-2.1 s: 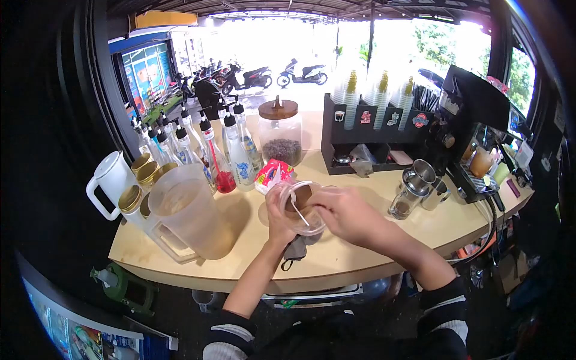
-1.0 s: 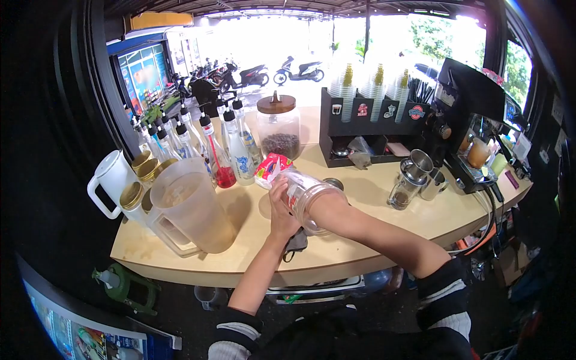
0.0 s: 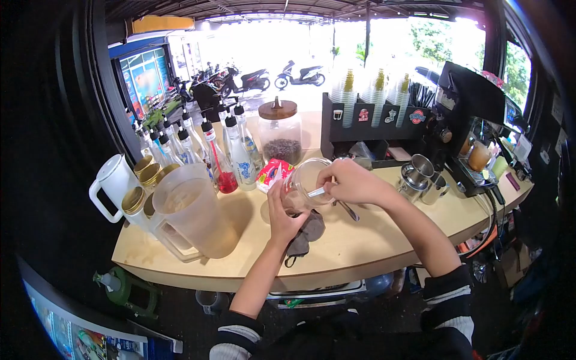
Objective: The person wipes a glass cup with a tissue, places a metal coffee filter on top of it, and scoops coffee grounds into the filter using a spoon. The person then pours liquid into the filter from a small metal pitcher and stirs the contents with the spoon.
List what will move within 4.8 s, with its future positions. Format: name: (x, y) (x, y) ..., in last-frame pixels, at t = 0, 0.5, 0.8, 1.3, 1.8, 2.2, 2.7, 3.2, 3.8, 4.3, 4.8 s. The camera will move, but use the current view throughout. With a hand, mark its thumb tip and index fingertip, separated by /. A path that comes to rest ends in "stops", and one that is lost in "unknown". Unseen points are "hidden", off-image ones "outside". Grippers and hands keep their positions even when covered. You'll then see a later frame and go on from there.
clear plastic jar of coffee grounds: (304, 187) (307, 186) (306, 187) (307, 187) (306, 188) (305, 189) (303, 188) (345, 160) (373, 168) stops
white plastic spoon: (315, 193) (323, 186) (326, 188) (329, 190) (326, 188) (328, 188) (353, 173) (415, 152) (452, 166) (446, 163) (446, 159)
left hand: (309, 209)/(281, 180) (309, 209)/(281, 179) (309, 209)/(281, 180) (309, 210)/(282, 179) (310, 211)/(280, 180) (309, 211)/(279, 181) (313, 211)/(280, 182) (362, 186)/(330, 161) (384, 185)/(358, 166) (399, 187)/(382, 170) (424, 187)/(401, 161)
right hand: (330, 188)/(323, 188) (342, 181)/(333, 181) (345, 184)/(336, 182) (349, 184)/(340, 184) (352, 184)/(342, 183) (354, 187)/(344, 187) (379, 179)/(372, 174) (437, 158)/(430, 155) (465, 170)/(460, 168) (460, 168)/(455, 165) (458, 165)/(455, 160)

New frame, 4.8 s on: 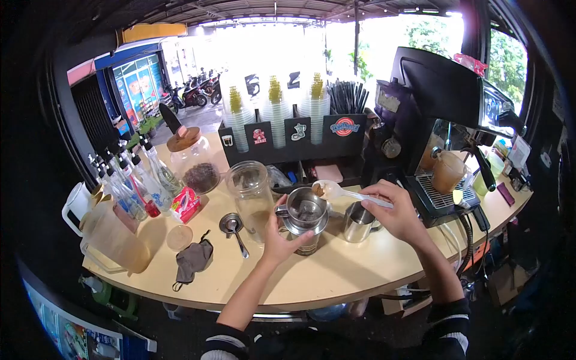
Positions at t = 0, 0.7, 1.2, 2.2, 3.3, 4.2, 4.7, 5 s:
white plastic spoon: (348, 193) (343, 192) (338, 189) (341, 189) (340, 207) (279, 162) hidden hidden
left hand: (312, 232)/(283, 196) (311, 234)/(289, 207) (311, 234)/(290, 209) (312, 233)/(291, 208) (311, 233)/(290, 208) (265, 245)/(239, 215) (271, 249)/(249, 215) (303, 235)/(275, 194)
right hand: (366, 204)/(363, 196) (361, 202)/(360, 195) (357, 199)/(354, 191) (358, 199)/(356, 191) (358, 218)/(355, 208) (302, 170)/(298, 162) (286, 168)/(283, 161) (369, 207)/(369, 198)

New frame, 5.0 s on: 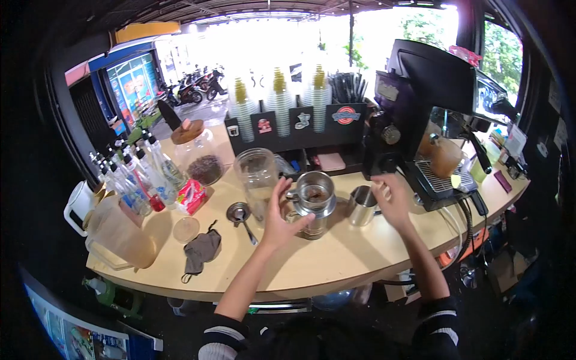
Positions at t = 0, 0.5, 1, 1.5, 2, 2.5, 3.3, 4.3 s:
small metal pitcher: (362, 206) (362, 205) (361, 204) (356, 175) (342, 162) (335, 163) stops
left hand: (313, 217)/(284, 179) (314, 213)/(297, 187) stops
right hand: (373, 189)/(373, 181) (379, 206)/(379, 202) (378, 200)/(380, 205) (374, 159)/(380, 163) (354, 145)/(365, 145) (342, 146)/(356, 143) (339, 146)/(351, 144) (337, 149)/(349, 144)

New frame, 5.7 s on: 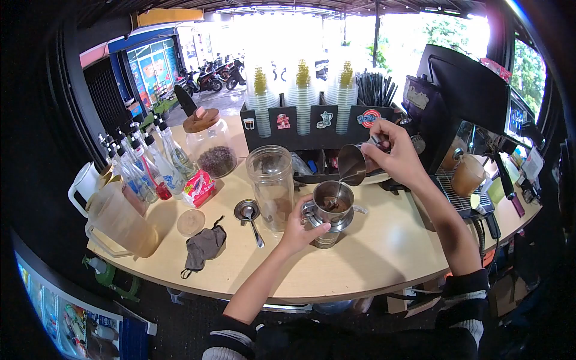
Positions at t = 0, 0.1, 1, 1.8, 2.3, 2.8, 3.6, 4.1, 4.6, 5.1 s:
small metal pitcher: (356, 164) (355, 163) (354, 160) (358, 167) (363, 167) (359, 164) (380, 219) (365, 224) (357, 227) (357, 227)
metal spoon: (254, 227) (254, 227) (254, 227) (254, 227) (254, 227) (254, 227) (254, 227) (255, 229) (268, 256) (312, 248)
left hand: (329, 226)/(315, 196) (329, 226)/(315, 196) (329, 225)/(315, 195) (329, 225)/(315, 196) (329, 225)/(313, 195) (329, 225)/(314, 196) (282, 228)/(278, 225) (256, 230)/(251, 233) (264, 242)/(262, 246) (339, 230)/(329, 239)
right hand: (364, 148)/(376, 145) (364, 147)/(376, 144) (363, 145)/(377, 139) (366, 148)/(381, 144) (372, 149)/(385, 145) (368, 148)/(381, 144) (396, 202)/(402, 206) (381, 212)/(385, 217) (382, 219)/(387, 216) (331, 257)/(324, 242)

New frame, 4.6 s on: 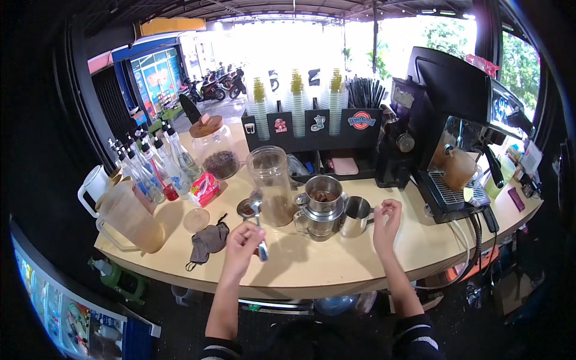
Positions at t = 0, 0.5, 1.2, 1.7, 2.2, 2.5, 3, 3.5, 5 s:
metal spoon: (259, 225) (269, 186) (302, 179) (307, 168) (293, 162) (292, 162) (300, 162) (292, 160) (342, 171)
left hand: (262, 229)/(260, 233) (325, 213)/(316, 222) (325, 222)/(305, 179) (328, 215)/(315, 181) (328, 216)/(316, 184) (328, 215)/(316, 184) (328, 216)/(316, 184) (328, 216)/(317, 183) (329, 213)/(316, 177)
right hand: (372, 210)/(377, 207) (319, 239)/(309, 220) (352, 202)/(349, 195) (345, 190)/(343, 187) (336, 190)/(336, 189) (336, 194)/(335, 191) (339, 194)/(338, 188) (334, 191)/(333, 188) (346, 194)/(342, 191)

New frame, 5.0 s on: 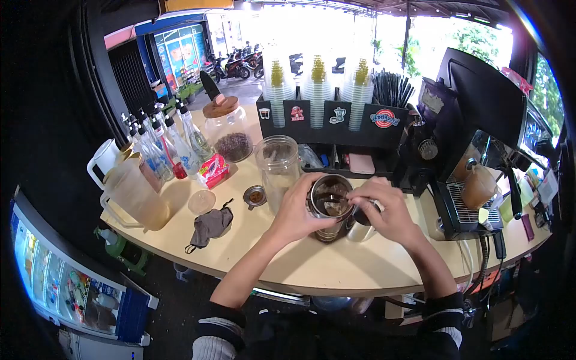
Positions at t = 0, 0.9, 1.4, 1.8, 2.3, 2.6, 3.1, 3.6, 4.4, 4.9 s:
metal spoon: (346, 199) (357, 200) (357, 199) (357, 201) (359, 200) (355, 197) (354, 199) (354, 202) stops
right hand: (355, 202)/(351, 198) (367, 201)/(362, 198) (368, 204)/(363, 200) (367, 202)/(363, 199) (367, 202)/(362, 204) (367, 201)/(362, 203) (367, 203)/(362, 201) (365, 205)/(361, 203) (368, 205)/(362, 201) (369, 207)/(364, 205)

